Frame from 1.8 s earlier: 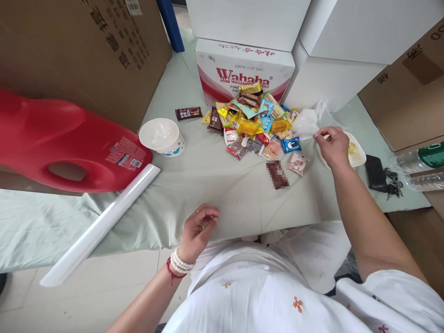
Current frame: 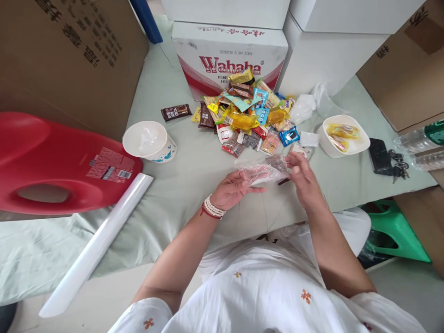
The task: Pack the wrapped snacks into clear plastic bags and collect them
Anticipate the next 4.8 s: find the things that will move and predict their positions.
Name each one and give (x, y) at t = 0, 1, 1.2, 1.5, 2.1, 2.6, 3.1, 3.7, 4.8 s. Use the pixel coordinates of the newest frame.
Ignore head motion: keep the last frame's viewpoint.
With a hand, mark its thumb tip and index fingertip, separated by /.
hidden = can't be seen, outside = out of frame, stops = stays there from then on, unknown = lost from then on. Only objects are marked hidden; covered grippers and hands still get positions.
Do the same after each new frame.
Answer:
yellow wrapped snack: (242, 120) (242, 120) (242, 120) (242, 120) (242, 120) (241, 120) (244, 148) (248, 176) (248, 176)
clear plastic bag: (264, 172) (250, 201) (263, 191) (264, 186) (251, 185) (249, 177) (255, 191) (250, 187) (242, 172)
left hand: (250, 183)/(244, 186) (247, 164)/(242, 170) (248, 168)/(250, 172) (248, 168)/(242, 171) (226, 187)/(228, 181) (236, 204)/(234, 181) (230, 203)/(228, 181) (222, 206)/(224, 203) (189, 174)/(186, 164)
right hand: (288, 168)/(286, 159) (275, 198)/(259, 185) (276, 173)/(277, 171) (288, 167)/(290, 168) (273, 160)/(276, 162) (245, 125)/(245, 111) unknown

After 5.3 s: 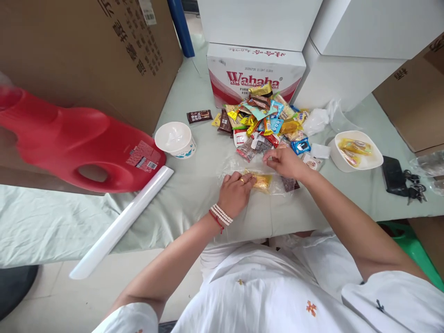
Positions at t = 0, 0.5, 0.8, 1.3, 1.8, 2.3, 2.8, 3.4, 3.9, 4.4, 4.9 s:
yellow wrapped snack: (259, 181) (257, 182) (257, 182) (256, 180) (254, 179) (249, 181) (250, 182) (256, 179) (260, 181) (259, 179) (271, 180)
clear plastic bag: (254, 177) (256, 177) (253, 180) (255, 179) (250, 178) (254, 178) (250, 180) (261, 176) (263, 181) (260, 179) (274, 180)
left hand: (250, 186)/(257, 180) (250, 187)/(257, 182) (249, 186)/(254, 183) (248, 186)/(254, 181) (240, 187)/(245, 191) (247, 166)/(248, 164) (235, 194)/(239, 194) (250, 179)/(248, 184) (252, 181)/(254, 175) (255, 181)/(248, 176) (278, 202)/(283, 181)
right hand: (266, 163)/(263, 164) (259, 164)/(260, 150) (264, 184)/(255, 188) (260, 169)/(257, 154) (264, 194)/(248, 188) (263, 193)/(246, 188) (261, 189)/(249, 179) (260, 191)/(246, 189) (268, 175)/(263, 167) (272, 178)/(270, 176) (280, 186)/(277, 178)

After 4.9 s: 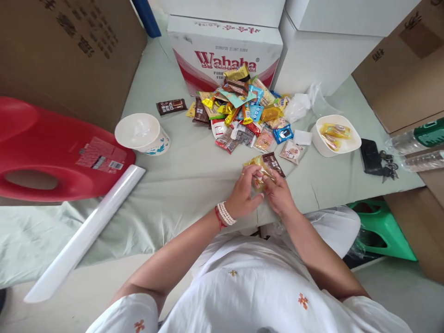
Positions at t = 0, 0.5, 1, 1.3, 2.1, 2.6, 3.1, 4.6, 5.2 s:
yellow wrapped snack: (255, 171) (331, 133) hidden hidden hidden hidden hidden hidden hidden
clear plastic bag: (255, 171) (331, 133) hidden hidden hidden hidden hidden hidden hidden
clear plastic bag: (302, 138) (302, 138) (301, 136) (295, 135) (247, 182) (255, 172) (246, 167) (239, 189) (239, 173)
left hand: (261, 194)/(264, 171) (254, 182)/(253, 168) (253, 182)/(253, 174) (254, 175)/(250, 172) (241, 161)/(241, 167) (250, 170)/(248, 174) (233, 158)/(231, 161) (250, 172)/(248, 169) (238, 159)/(234, 164)
right hand: (261, 176)/(259, 168) (337, 124)/(339, 123) (314, 138)/(308, 132) (297, 139)/(301, 142) (263, 189)/(269, 194) (268, 179)/(275, 184) (287, 174)/(290, 176) (274, 160)/(273, 160) (248, 166)/(254, 173)

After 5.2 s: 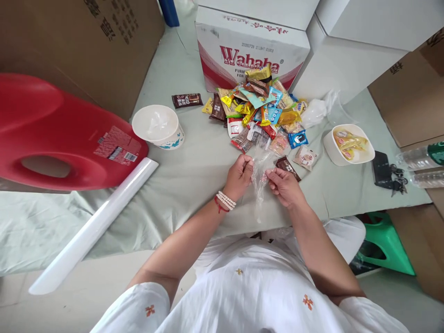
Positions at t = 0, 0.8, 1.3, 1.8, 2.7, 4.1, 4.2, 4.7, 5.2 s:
clear plastic bag: (261, 176) (268, 178) (270, 180) (269, 181) (265, 190) (263, 194) (260, 191) (252, 193) (255, 194)
black and white snack packet: (259, 136) (259, 136) (259, 136) (259, 136) (259, 136) (257, 133) (253, 134) (265, 164) (255, 186)
left hand: (257, 161)/(251, 166) (249, 192)/(238, 182) (253, 195)/(239, 184) (253, 200)/(243, 198) (259, 206)/(249, 184) (251, 200)/(255, 187) (252, 204)/(255, 187) (248, 199)/(244, 180) (220, 206)/(225, 191)
right hand: (268, 170)/(270, 177) (287, 171)/(288, 174) (272, 193)/(273, 183) (274, 191)/(272, 193) (268, 201)/(263, 204) (258, 141)/(259, 131) (253, 142)/(255, 130) (263, 171)/(259, 160) (249, 138)/(235, 126)

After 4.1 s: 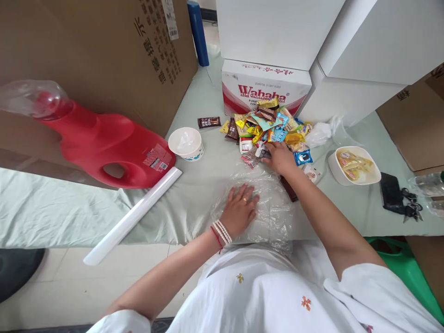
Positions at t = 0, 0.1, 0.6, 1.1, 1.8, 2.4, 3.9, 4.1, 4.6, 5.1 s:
clear plastic bag: (265, 205) (262, 203) (256, 204) (258, 205) (258, 205) (258, 205) (261, 195) (250, 189) (254, 191) (248, 188)
black and white snack packet: (264, 151) (261, 151) (267, 179) (257, 197) (257, 197) (257, 197) (257, 197) (260, 199) (257, 199) (251, 197)
red-edged dark snack packet: (250, 159) (250, 159) (250, 159) (248, 158) (257, 169) (256, 192) (259, 194) (257, 193) (255, 195) (251, 192)
left hand: (255, 210)/(259, 199) (256, 214)/(259, 199) (252, 210)/(250, 191) (228, 213)/(233, 200) (226, 220)/(231, 203) (234, 240)/(240, 222) (233, 193)/(248, 193) (211, 205)/(223, 201) (245, 210)/(242, 212) (217, 200)/(217, 204)
right hand: (264, 158)/(266, 149) (260, 158)/(263, 148) (265, 185)/(263, 176) (257, 155)/(245, 145) (260, 163)/(259, 164) (258, 184)/(256, 187) (276, 186)/(276, 191) (274, 184)/(273, 189) (268, 181)/(272, 185) (274, 178)/(280, 182)

